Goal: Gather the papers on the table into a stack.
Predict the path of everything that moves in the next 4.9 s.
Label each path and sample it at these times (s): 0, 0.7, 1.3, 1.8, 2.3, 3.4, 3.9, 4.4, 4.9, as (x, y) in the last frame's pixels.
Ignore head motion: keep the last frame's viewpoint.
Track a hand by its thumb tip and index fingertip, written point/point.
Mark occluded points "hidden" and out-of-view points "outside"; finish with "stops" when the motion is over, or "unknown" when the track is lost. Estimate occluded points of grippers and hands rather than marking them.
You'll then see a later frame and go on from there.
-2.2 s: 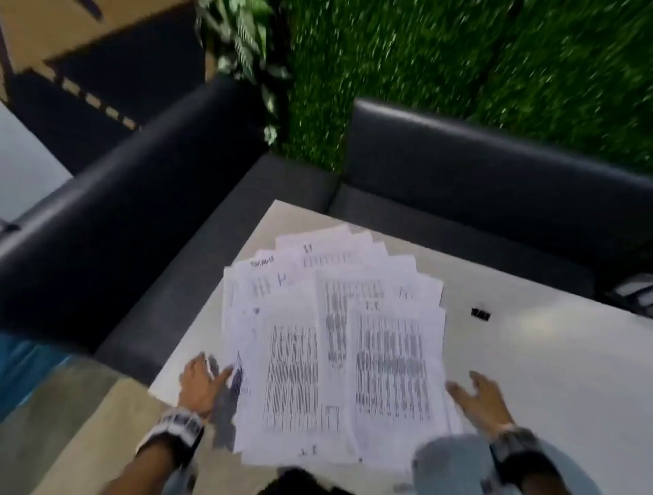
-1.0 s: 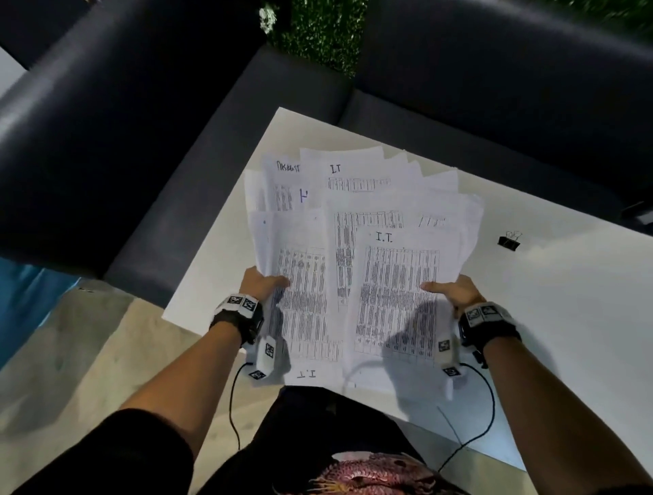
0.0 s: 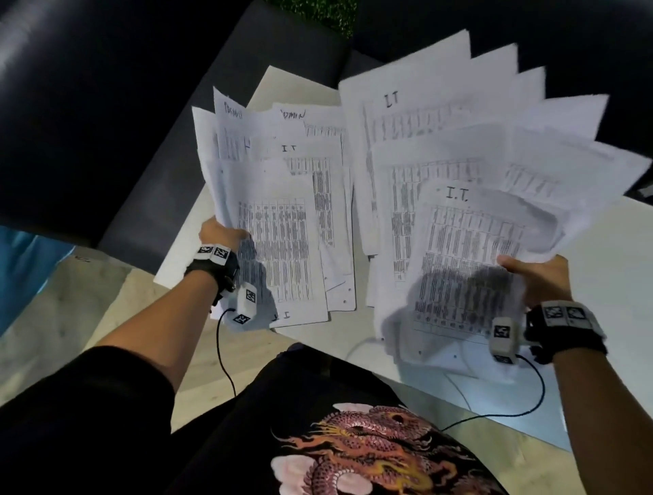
stack of white printed papers: (408, 212) (356, 237) (353, 234) (338, 227) (344, 216) (397, 96) (383, 104) (380, 123) (365, 138)
left hand: (250, 232)/(229, 230) (327, 234)/(296, 239) (317, 253)/(306, 239) (315, 242)/(293, 238) (301, 251)/(295, 225) (327, 162)/(314, 137) (318, 174)/(309, 151) (308, 190)/(300, 158) (295, 185)/(289, 153)
right hand: (500, 257)/(510, 246) (374, 256)/(407, 248) (391, 261)/(423, 247) (397, 233)/(390, 230) (394, 255)/(394, 241) (417, 171)/(434, 166) (408, 170)/(413, 174) (406, 200)/(415, 202) (407, 196)/(413, 198)

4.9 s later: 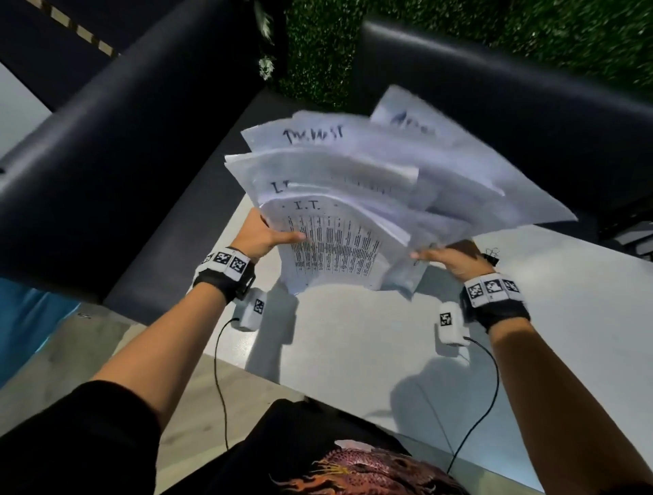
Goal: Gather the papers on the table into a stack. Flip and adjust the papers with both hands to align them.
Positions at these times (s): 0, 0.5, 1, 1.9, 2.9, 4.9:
stack of white printed papers: (362, 202) (368, 198) (368, 170) (357, 184) (364, 197) (351, 219)
left hand: (303, 242)/(298, 215) (331, 226)/(321, 222) (329, 208)/(319, 188) (327, 215)/(323, 196) (329, 233)/(324, 208) (314, 217)/(306, 200)
right hand: (402, 249)/(407, 251) (404, 231)/(410, 224) (403, 215)/(417, 214) (386, 221)/(399, 203) (403, 221)/(426, 182) (397, 228)/(398, 218)

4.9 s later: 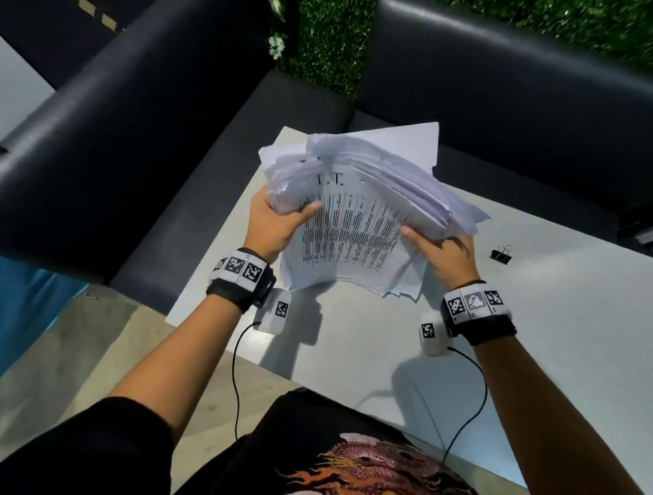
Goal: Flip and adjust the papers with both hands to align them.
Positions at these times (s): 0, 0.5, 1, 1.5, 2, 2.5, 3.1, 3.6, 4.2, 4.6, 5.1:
stack of white printed papers: (357, 212) (366, 220) (367, 211) (371, 215) (366, 212) (366, 216) (335, 222) (359, 281) (337, 311) (347, 250) (351, 258)
left hand: (318, 209)/(311, 191) (324, 208)/(324, 181) (321, 192)/(313, 160) (323, 207)/(320, 175) (323, 220)/(311, 194) (328, 242)/(327, 225) (309, 240)/(302, 244) (273, 282)/(267, 276) (283, 309)/(270, 304) (284, 268)/(279, 255) (283, 279)/(285, 256)
right hand: (405, 224)/(407, 213) (413, 230)/(426, 206) (413, 216)/(423, 190) (419, 209)/(433, 191) (389, 230)/(408, 212) (396, 252)/(398, 264) (417, 291)/(402, 285) (423, 296)/(427, 273) (402, 296)/(403, 303) (407, 265)/(412, 247) (415, 288)/(420, 270)

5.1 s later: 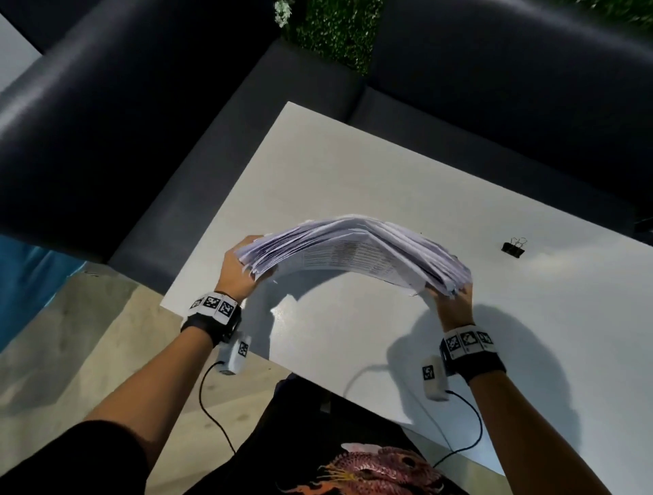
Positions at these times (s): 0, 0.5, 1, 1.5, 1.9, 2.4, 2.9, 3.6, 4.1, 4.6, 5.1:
stack of white printed papers: (354, 247) (355, 233) (347, 242) (346, 262) (352, 272) (382, 272) (387, 217) (382, 217) (373, 211) (361, 206) (361, 200)
left hand: (282, 267)/(284, 243) (289, 258)/(276, 232) (274, 271)/(272, 239) (286, 279)/(277, 262) (314, 304)/(312, 301) (323, 284)/(305, 249) (337, 232)/(322, 195) (338, 227)/(343, 197) (337, 215)/(326, 179) (326, 224)/(322, 190) (330, 210)/(329, 186)
right hand: (421, 281)/(427, 262) (410, 268)/(435, 252) (418, 268)/(422, 248) (416, 279)/(417, 261) (376, 281)/(374, 282) (404, 290)/(415, 267) (420, 257)/(430, 239) (412, 235)/(436, 212) (416, 228)/(433, 199) (401, 237)/(406, 210) (388, 238)/(411, 234)

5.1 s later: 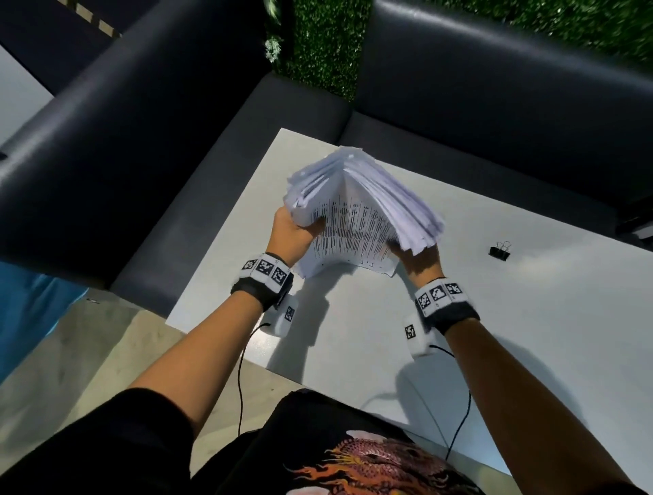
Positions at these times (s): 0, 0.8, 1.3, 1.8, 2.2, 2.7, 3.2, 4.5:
stack of white printed papers: (353, 212) (352, 256) (364, 226) (354, 245) (347, 257) (348, 262) (375, 265) (372, 229)
left hand: (325, 222)/(323, 200) (277, 269)/(282, 262) (294, 250)/(290, 238) (293, 259)/(281, 239) (288, 267)/(273, 247) (289, 274)/(279, 255) (348, 266)/(338, 219) (333, 208)/(327, 188)
right hand: (380, 246)/(402, 243) (406, 279)/(414, 258) (422, 254)/(430, 243) (423, 272)/(422, 261) (416, 271)/(424, 264) (415, 267)/(414, 254) (418, 236)/(406, 231) (415, 228)/(429, 218)

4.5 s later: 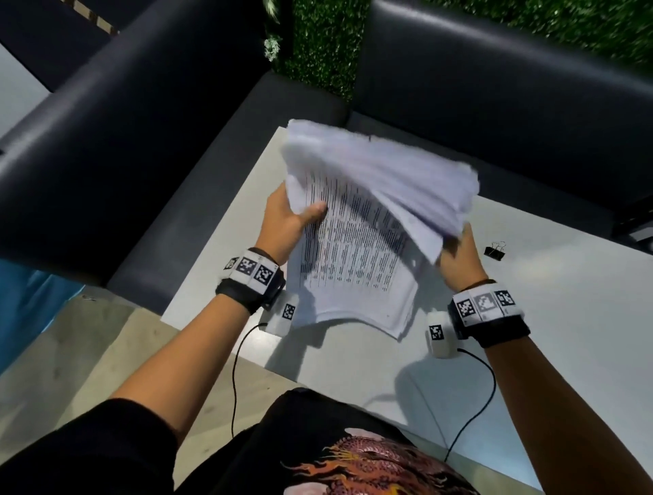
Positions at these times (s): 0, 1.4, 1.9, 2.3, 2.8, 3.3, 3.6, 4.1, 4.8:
stack of white printed papers: (365, 227) (365, 197) (350, 227) (352, 212) (346, 211) (352, 232) (362, 267) (334, 256) (340, 297)
left hand: (327, 205)/(321, 186) (316, 206)/(304, 174) (302, 215)/(300, 186) (302, 193)/(300, 169) (300, 208)/(284, 174) (307, 237)/(299, 208) (331, 260)/(329, 240) (297, 260)/(293, 261) (289, 307)/(287, 288)
right hand: (408, 226)/(422, 216) (405, 232)/(421, 208) (403, 224)/(415, 201) (413, 202)/(416, 187) (403, 213)/(417, 186) (404, 229)/(414, 201) (412, 245)/(414, 215) (412, 307)/(397, 298) (391, 298)/(392, 277)

